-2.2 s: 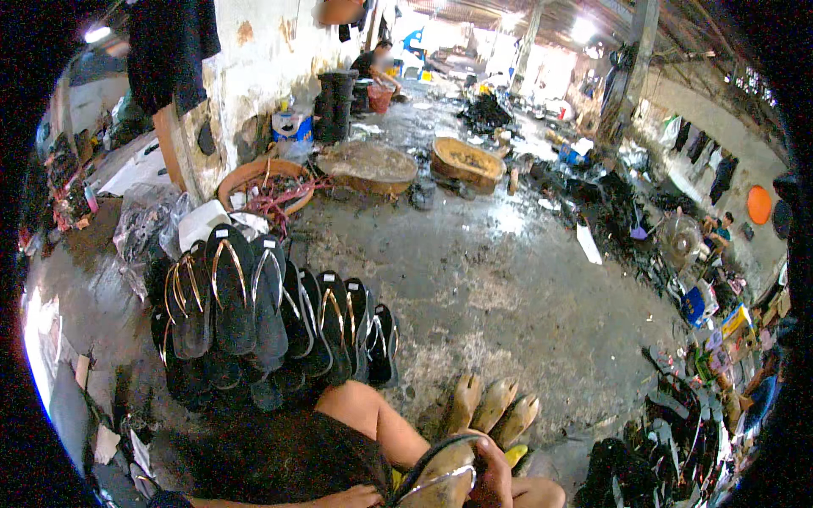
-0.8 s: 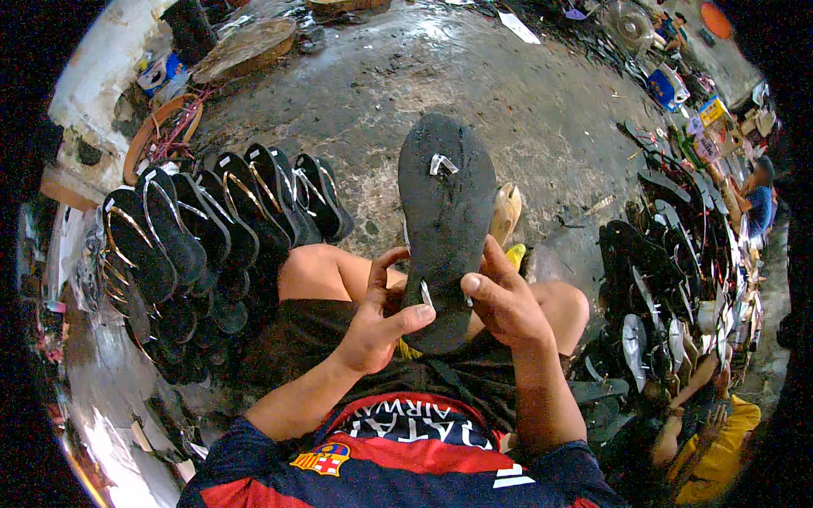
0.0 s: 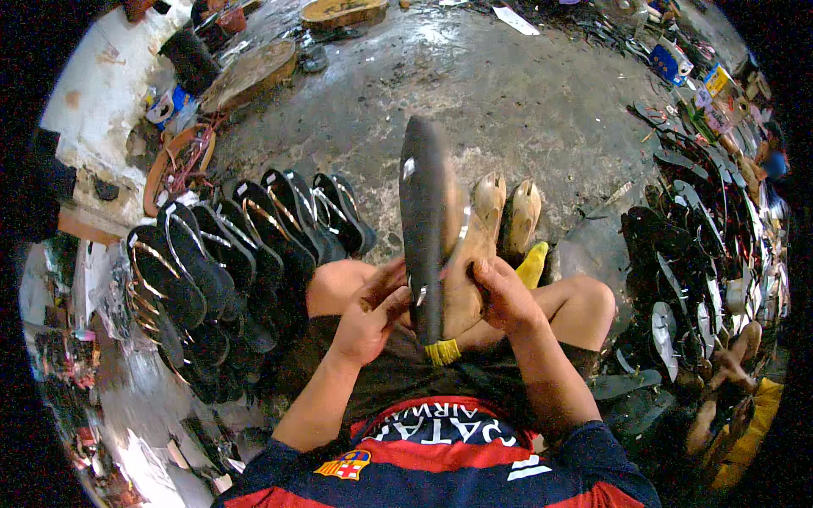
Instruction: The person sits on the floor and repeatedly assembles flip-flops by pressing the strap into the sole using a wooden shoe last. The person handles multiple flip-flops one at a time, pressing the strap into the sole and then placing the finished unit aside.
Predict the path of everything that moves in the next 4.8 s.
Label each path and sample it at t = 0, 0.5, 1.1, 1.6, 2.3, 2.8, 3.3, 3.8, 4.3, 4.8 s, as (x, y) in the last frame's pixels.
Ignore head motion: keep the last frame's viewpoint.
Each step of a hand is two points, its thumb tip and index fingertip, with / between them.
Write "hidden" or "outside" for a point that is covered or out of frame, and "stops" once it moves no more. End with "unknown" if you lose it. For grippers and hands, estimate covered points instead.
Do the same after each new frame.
black flip-flop with silver strap: (423, 229) (340, 235) (400, 283) (382, 279) hidden hidden (145, 290) stops
black flip-flop with gold strap: hidden hidden hidden hidden hidden (641, 242) (466, 239) (427, 326) (428, 333) (421, 331)
wooden shoe last: (460, 273) (383, 268) (406, 215) stops
left hand: (399, 289)/(392, 251) (342, 265)/(347, 248) (392, 326)/(389, 284) (362, 328)/(356, 305) (150, 314)/(145, 311) (239, 253)/(224, 241) (436, 229)/(424, 219) (430, 297)/(427, 298) (424, 324)/(410, 298) (420, 316)/(403, 288)
right hand: (456, 262)/(434, 245) (398, 312)/(425, 286) (412, 226)/(422, 249) (466, 202)/(457, 206) (584, 216)/(580, 230) (658, 232)/(667, 220) (500, 248)/(506, 235) (437, 304)/(433, 295) (438, 317)/(436, 301) (429, 315)/(436, 304)

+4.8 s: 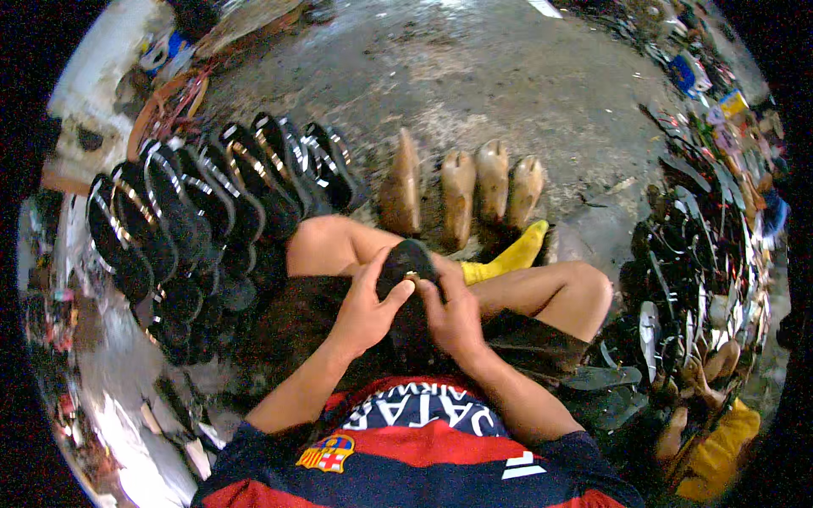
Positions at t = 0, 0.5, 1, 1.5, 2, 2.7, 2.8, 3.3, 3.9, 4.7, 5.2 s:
black flip-flop with gold strap: (409, 298) (350, 312) (325, 259) (368, 238) (376, 235) (388, 232) (392, 232) (401, 226) (388, 287) (392, 299) (429, 273)
wooden shoe last: (525, 192) (529, 187) (459, 298) (399, 267) (382, 242) (395, 241) (399, 242) (409, 237) (378, 317) (375, 320) (410, 301)
left hand: (410, 283)/(394, 250) (312, 265)/(324, 241) (290, 232)/(274, 206) (333, 203)/(328, 178) (359, 204)/(344, 181) (353, 193)/(347, 185) (356, 195)/(355, 188) (390, 231)/(391, 211) (334, 309)/(376, 281) (325, 358)/(359, 286) (342, 351)/(407, 254)
right hand: (420, 283)/(428, 272) (515, 191)/(529, 196) (488, 287)/(481, 273) (436, 309)/(455, 275) (410, 300)/(424, 273) (418, 314)/(448, 247) (421, 310)/(452, 245) (418, 309)/(452, 253) (428, 325)/(415, 330) (413, 371)/(394, 368) (405, 348)/(382, 328)

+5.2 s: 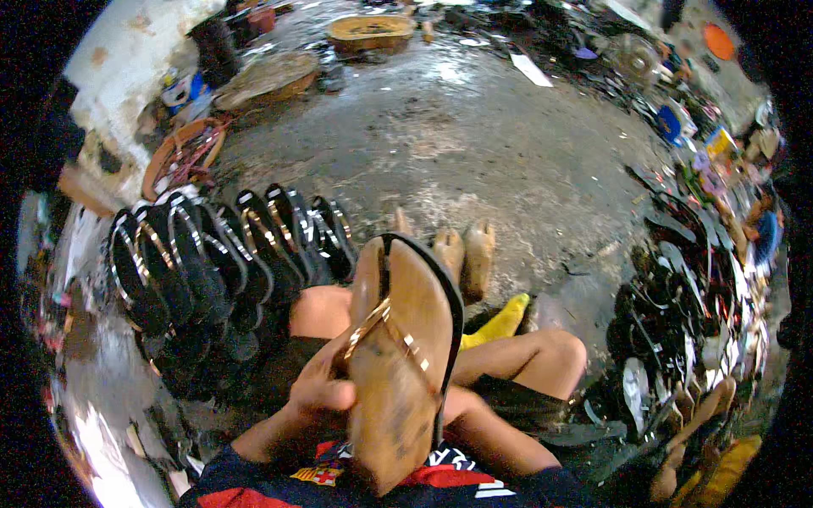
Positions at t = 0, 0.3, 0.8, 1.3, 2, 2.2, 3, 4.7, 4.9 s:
black flip-flop with gold strap: (414, 343) (410, 360) (409, 382) (415, 387) (435, 280) (408, 288) (377, 269) (146, 326) (139, 317)
wooden shoe last: (395, 366) (415, 381) (417, 398) (425, 404) (478, 300) (445, 274) (403, 278) (513, 272) (513, 272)
left hand: (337, 399)/(393, 328) (408, 391)/(391, 321) (389, 407)/(402, 407) (389, 429)/(395, 435) (426, 371)/(446, 335) (397, 352)/(396, 328) (392, 291)/(352, 274) (149, 332)/(143, 331) (155, 335)/(145, 333)
right hand: (392, 407)/(372, 388) (447, 322)/(431, 291) (433, 332)/(426, 320) (451, 338)/(441, 328) (495, 263)/(474, 223) (417, 351)/(436, 297) (408, 338)/(434, 305) (518, 251)/(509, 249) (549, 263)/(541, 263)

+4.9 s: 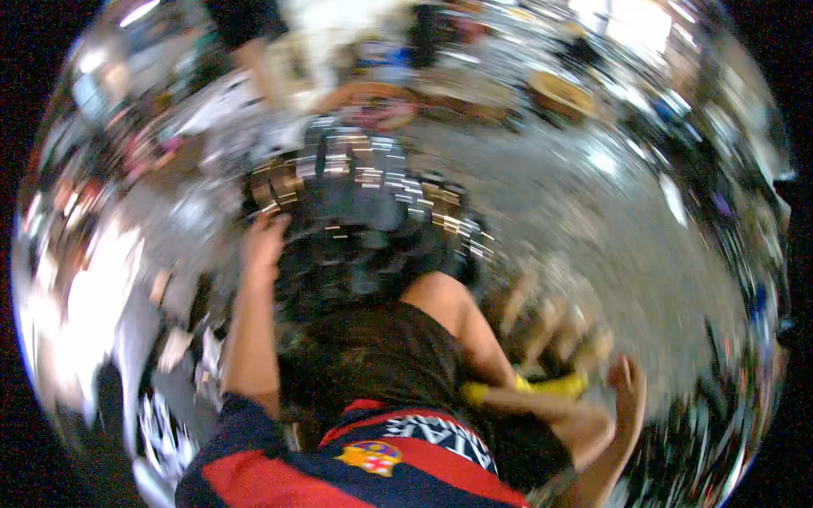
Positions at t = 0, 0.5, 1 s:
left hand: (282, 220)/(269, 212) (226, 184)/(203, 177) (295, 141)/(283, 115)
right hand: (624, 360)/(616, 359) (570, 443)/(567, 444) outside/(665, 497)

